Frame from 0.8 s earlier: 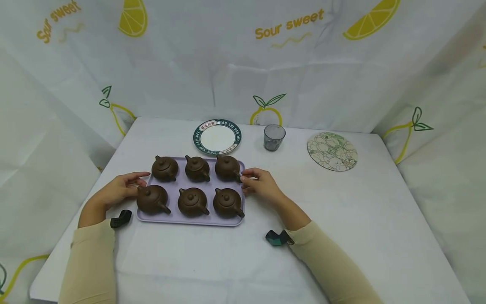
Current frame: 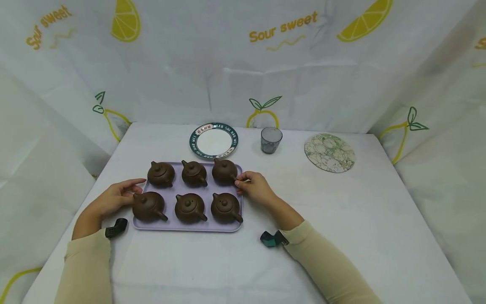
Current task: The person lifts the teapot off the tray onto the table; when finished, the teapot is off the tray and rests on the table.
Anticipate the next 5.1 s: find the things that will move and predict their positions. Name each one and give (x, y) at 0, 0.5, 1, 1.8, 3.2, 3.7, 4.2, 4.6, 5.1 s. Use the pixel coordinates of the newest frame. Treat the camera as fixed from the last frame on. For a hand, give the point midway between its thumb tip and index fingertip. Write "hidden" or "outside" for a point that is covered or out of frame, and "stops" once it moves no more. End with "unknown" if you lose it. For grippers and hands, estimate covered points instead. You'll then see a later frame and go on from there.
brown clay teapot: (225, 172) (240, 171) (257, 170) stops
brown clay teapot: (226, 208) (226, 208) (226, 208) (226, 208) (235, 195) (275, 168) (294, 170) (292, 174) (292, 174)
right hand: (242, 183) (260, 183) (276, 182) (271, 187) (258, 207) (299, 179) (316, 180) (314, 184) (294, 179)

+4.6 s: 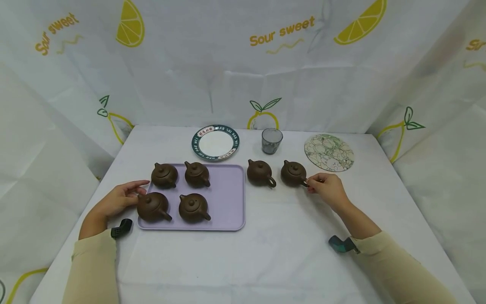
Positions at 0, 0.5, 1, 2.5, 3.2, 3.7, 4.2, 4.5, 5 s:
brown clay teapot: (193, 208) (193, 208) (193, 208) (207, 201) (292, 169) (328, 173) (329, 178) stops
right hand: (314, 182) (295, 178) (225, 208) (228, 203) (313, 175) (351, 180) (352, 185) (352, 183) (279, 174)

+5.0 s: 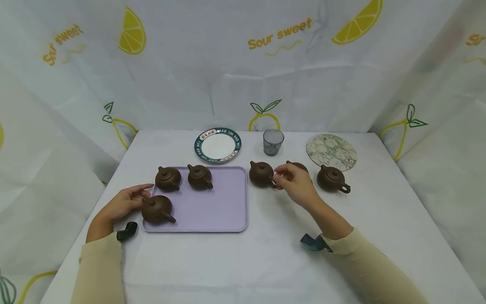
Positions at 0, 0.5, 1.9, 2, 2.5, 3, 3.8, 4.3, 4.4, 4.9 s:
brown clay teapot: (200, 177) (200, 177) (206, 173) (209, 174) (233, 176) (253, 188) (265, 201) stops
right hand: (281, 175) (227, 185) (219, 180) (223, 180) (249, 183) (271, 197) (284, 210) (284, 210) (284, 210) (278, 196)

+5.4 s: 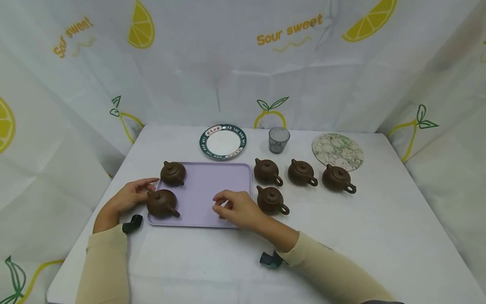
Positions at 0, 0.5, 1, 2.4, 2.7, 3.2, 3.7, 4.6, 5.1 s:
brown clay teapot: (162, 203) (162, 204) (161, 203) (178, 198) (195, 198) (228, 200) (273, 189) (304, 196) (305, 200)
right hand: (219, 206) (182, 211) (177, 213) (197, 208) (216, 208) (252, 209) (297, 201) (328, 208) (329, 211)

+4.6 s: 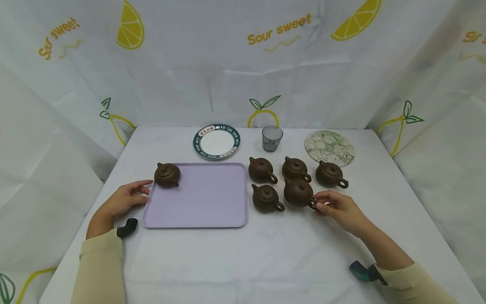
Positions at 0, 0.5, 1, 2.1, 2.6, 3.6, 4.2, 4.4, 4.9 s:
brown clay teapot: (167, 176) (167, 176) (167, 176) (167, 176) (167, 175) (172, 178) (193, 175) (203, 174) (236, 173)
right hand: (321, 204) (322, 206) (324, 205) (196, 184) (178, 180) (187, 179) (213, 177) (223, 175) (257, 175)

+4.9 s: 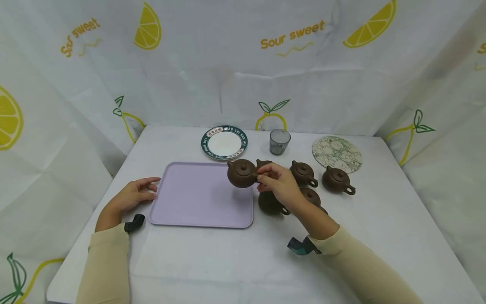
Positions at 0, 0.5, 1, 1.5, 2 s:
brown clay teapot: (242, 173) (282, 174) (320, 181) (341, 198) (343, 205)
right hand: (264, 175) (304, 178) (344, 189) (366, 205) (367, 211)

